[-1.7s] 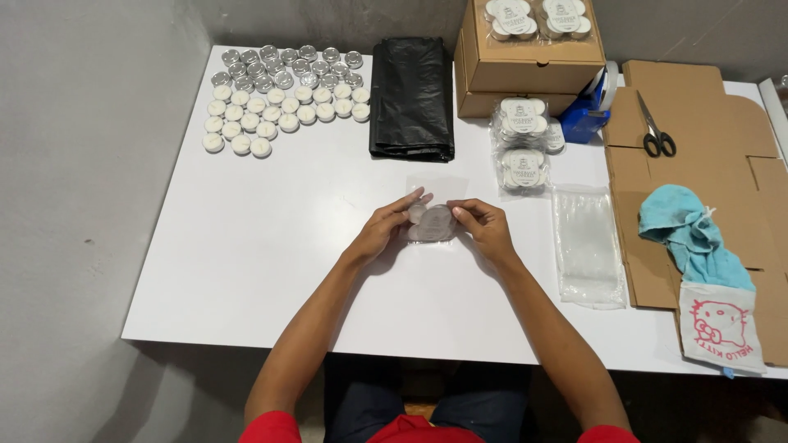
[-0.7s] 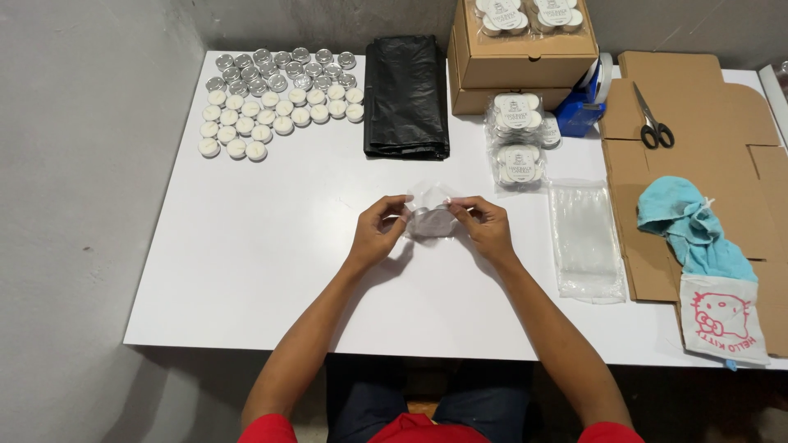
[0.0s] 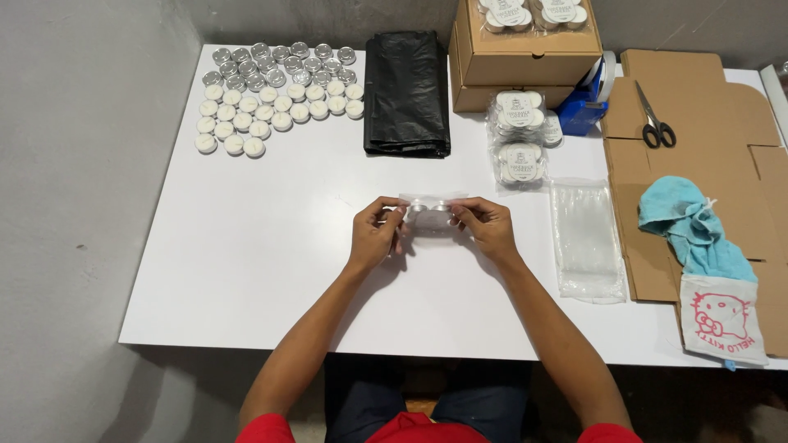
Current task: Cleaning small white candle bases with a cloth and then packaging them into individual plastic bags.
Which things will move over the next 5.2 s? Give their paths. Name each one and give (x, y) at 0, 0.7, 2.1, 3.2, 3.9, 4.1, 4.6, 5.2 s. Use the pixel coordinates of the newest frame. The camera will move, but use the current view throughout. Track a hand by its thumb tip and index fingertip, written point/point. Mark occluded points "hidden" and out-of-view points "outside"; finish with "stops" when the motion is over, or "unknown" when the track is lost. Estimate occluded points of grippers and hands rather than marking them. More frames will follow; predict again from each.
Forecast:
left hand: (401, 209)/(408, 206) (406, 220)/(407, 228) (391, 212)/(392, 215) (428, 219)/(420, 210) (420, 219)/(415, 209) (421, 223)/(414, 211) (416, 219)/(405, 202) (409, 221)/(396, 210)
right hand: (453, 208)/(449, 203) (457, 209)/(463, 228) (440, 223)/(443, 212) (436, 220)/(437, 207) (434, 219)/(433, 212) (435, 220)/(436, 212) (564, 147)/(564, 140) (601, 97)/(598, 99)

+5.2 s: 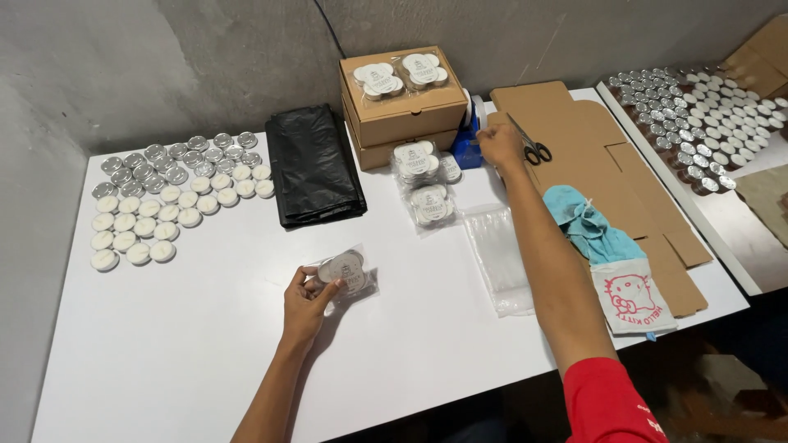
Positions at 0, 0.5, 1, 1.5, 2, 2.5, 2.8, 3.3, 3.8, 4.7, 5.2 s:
clear plastic bag of tealight candles: (343, 273) (342, 273) (341, 271) (339, 273) (339, 272) (343, 272) (346, 275) (368, 293) (371, 298) (374, 303) (378, 294)
left hand: (339, 285)/(325, 277) (338, 285)/(323, 277) (339, 284)/(324, 275) (336, 284)/(322, 276) (336, 284)/(322, 276) (339, 285)/(325, 276) (345, 288)/(331, 281) (359, 300)/(362, 298) (369, 309)/(372, 305) (373, 320)/(377, 320) (363, 306)/(364, 301)
right hand: (481, 135)/(479, 136) (477, 133)/(483, 135) (481, 140)/(485, 145) (480, 149)/(478, 153) (479, 147)/(478, 151) (477, 152)/(479, 154) (480, 160)/(473, 162) (395, 263)/(381, 265) (383, 283)/(369, 287) (374, 304)/(374, 270) (392, 299)/(368, 280)

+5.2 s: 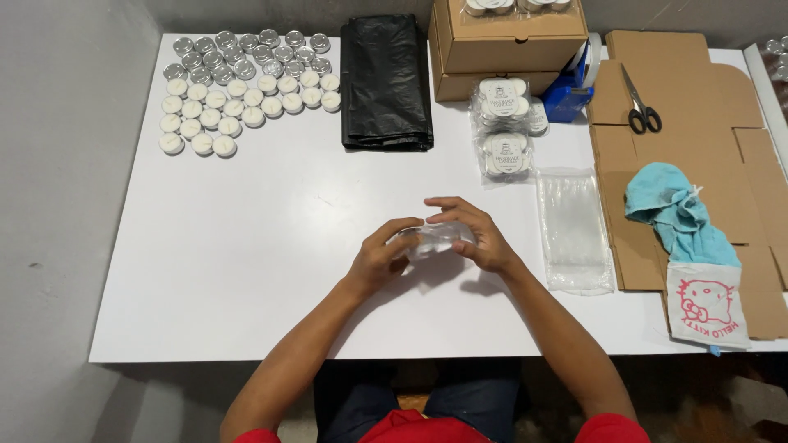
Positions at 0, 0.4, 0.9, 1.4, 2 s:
clear plastic bag of tealight candles: (436, 239) (424, 220) (460, 190) (510, 148) (511, 151)
left hand: (416, 247)/(419, 242) (412, 225)/(406, 215) (392, 207)/(399, 197) (393, 214)/(403, 207) (394, 215)/(404, 208)
right hand: (453, 247)/(427, 222) (436, 219)/(433, 210) (478, 191)/(477, 174) (524, 149)/(542, 131) (500, 169)/(503, 148)

